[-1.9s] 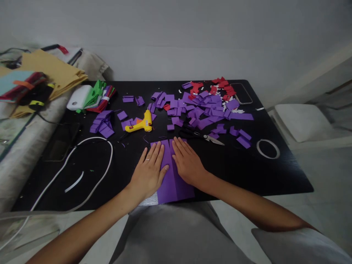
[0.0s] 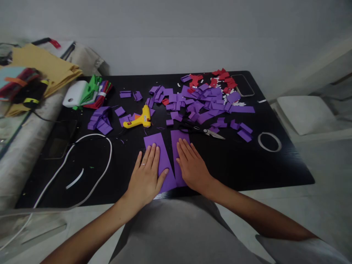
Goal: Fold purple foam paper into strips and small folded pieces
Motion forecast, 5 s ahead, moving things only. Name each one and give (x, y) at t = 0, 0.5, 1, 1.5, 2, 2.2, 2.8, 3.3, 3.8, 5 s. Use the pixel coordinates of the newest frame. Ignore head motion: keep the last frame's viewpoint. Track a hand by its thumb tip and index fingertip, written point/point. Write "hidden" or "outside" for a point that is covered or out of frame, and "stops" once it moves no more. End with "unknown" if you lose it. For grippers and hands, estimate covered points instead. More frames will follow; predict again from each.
purple paper strip: (160, 162) (159, 165) (155, 165) (151, 165) stops
purple paper strip: (181, 157) (183, 158) (189, 158) stops
left hand: (167, 169)/(160, 148) (163, 166)/(160, 145) (154, 146)/(148, 140) (154, 139)/(152, 134) (168, 144)/(169, 145) (167, 145)/(166, 149) (160, 138)/(159, 143) (165, 138)/(168, 135) (158, 131)/(161, 128) (165, 140)/(167, 140)
right hand: (178, 159)/(175, 143) (181, 156)/(175, 145) (171, 143)/(159, 143) (170, 143)/(169, 134) (172, 145)/(179, 136) (170, 147)/(176, 139) (169, 142)/(167, 136) (169, 139)/(169, 140) (190, 126)/(176, 142) (187, 138)/(188, 162)

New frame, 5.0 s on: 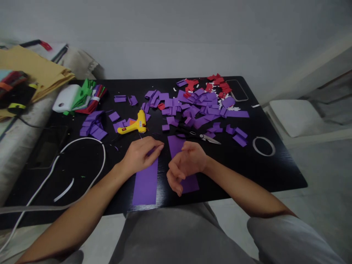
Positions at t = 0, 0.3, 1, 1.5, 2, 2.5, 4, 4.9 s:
purple paper strip: (146, 174) (147, 173) (147, 175) (144, 178) (149, 167) (146, 166) (145, 168) (145, 172)
left hand: (161, 147)/(163, 147) (158, 144)/(151, 142) (162, 148)/(154, 144) (159, 160)/(155, 148) (164, 155)/(165, 146) (167, 152)/(161, 135) (169, 148)/(164, 148) (165, 144)/(163, 148)
right hand: (183, 145)/(184, 170) (181, 139)/(184, 148) (201, 131)/(187, 158) (185, 135)/(179, 158) (167, 143)/(167, 140) (165, 149)/(168, 140) (167, 142)/(168, 140) (165, 150)/(165, 142)

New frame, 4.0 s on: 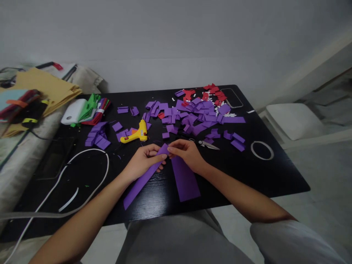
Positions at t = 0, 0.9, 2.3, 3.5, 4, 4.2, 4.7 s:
right hand: (167, 150)/(168, 147) (165, 157)/(165, 149) (165, 160)/(166, 155) (164, 158)/(165, 155) stops

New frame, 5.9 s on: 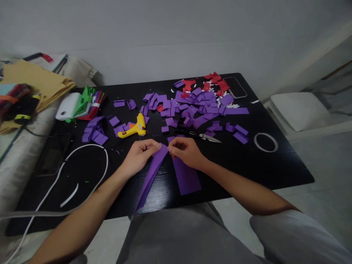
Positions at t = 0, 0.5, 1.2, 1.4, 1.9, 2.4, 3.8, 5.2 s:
purple paper strip: (151, 174) (153, 171) (163, 132) (149, 129) (170, 176) (173, 176) (174, 178) (176, 178)
left hand: (162, 146)/(162, 151) (164, 147)/(162, 153) (148, 141)/(145, 146) (131, 125)/(128, 131) (168, 155)/(161, 160) (169, 154)/(164, 160) (165, 152)/(167, 145) (163, 153)/(166, 150)
right hand: (167, 149)/(169, 151) (168, 147)/(171, 150) (188, 118)/(189, 124) (177, 136)/(181, 139) (165, 151)/(166, 145) (166, 149)/(167, 147) (166, 149)/(166, 149) (164, 152)/(164, 152)

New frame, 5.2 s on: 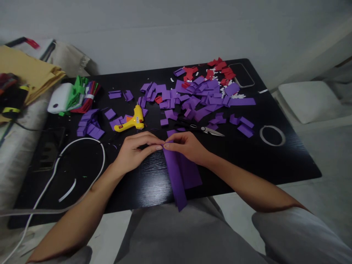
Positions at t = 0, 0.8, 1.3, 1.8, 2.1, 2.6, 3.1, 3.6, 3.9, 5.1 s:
purple paper strip: (175, 175) (174, 174) (173, 174) (172, 172) (171, 170) (175, 175) (157, 142) (160, 153) (158, 150) (152, 155)
left hand: (162, 148)/(165, 145) (162, 142)/(161, 144) (160, 142)/(157, 146) (158, 140)/(155, 145) (156, 139)/(155, 143) (163, 141)/(163, 143) (132, 123)/(135, 127) (156, 147)/(162, 142) (158, 157)/(162, 149) (144, 154)/(150, 153)
right hand: (163, 147)/(163, 147) (163, 144)/(164, 145) (162, 143)/(166, 147) (162, 142)/(163, 147) (161, 141)/(161, 149) (158, 148)/(161, 155) (164, 144)/(166, 153) (164, 151)/(169, 157) (164, 147)/(165, 148) (162, 148)/(159, 150)

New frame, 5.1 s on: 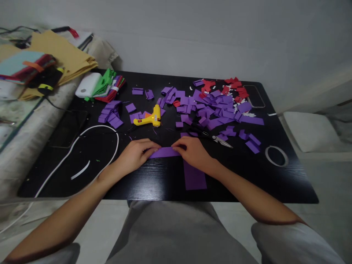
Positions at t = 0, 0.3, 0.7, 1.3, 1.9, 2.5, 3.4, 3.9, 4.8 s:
left hand: (159, 149)/(162, 149) (157, 151)/(161, 151) (158, 159)/(166, 154) (163, 167)/(170, 155) (168, 166)/(172, 155) (157, 167)/(163, 158) (157, 158)/(155, 160) (158, 156)/(156, 160) (163, 156)/(159, 159)
right hand: (174, 147)/(170, 149) (174, 147)/(171, 147) (176, 152)/(169, 152) (183, 163)/(176, 155) (191, 157)/(188, 150) (182, 161)/(175, 154) (165, 156)/(167, 158) (181, 153)/(182, 156) (178, 154)/(176, 156)

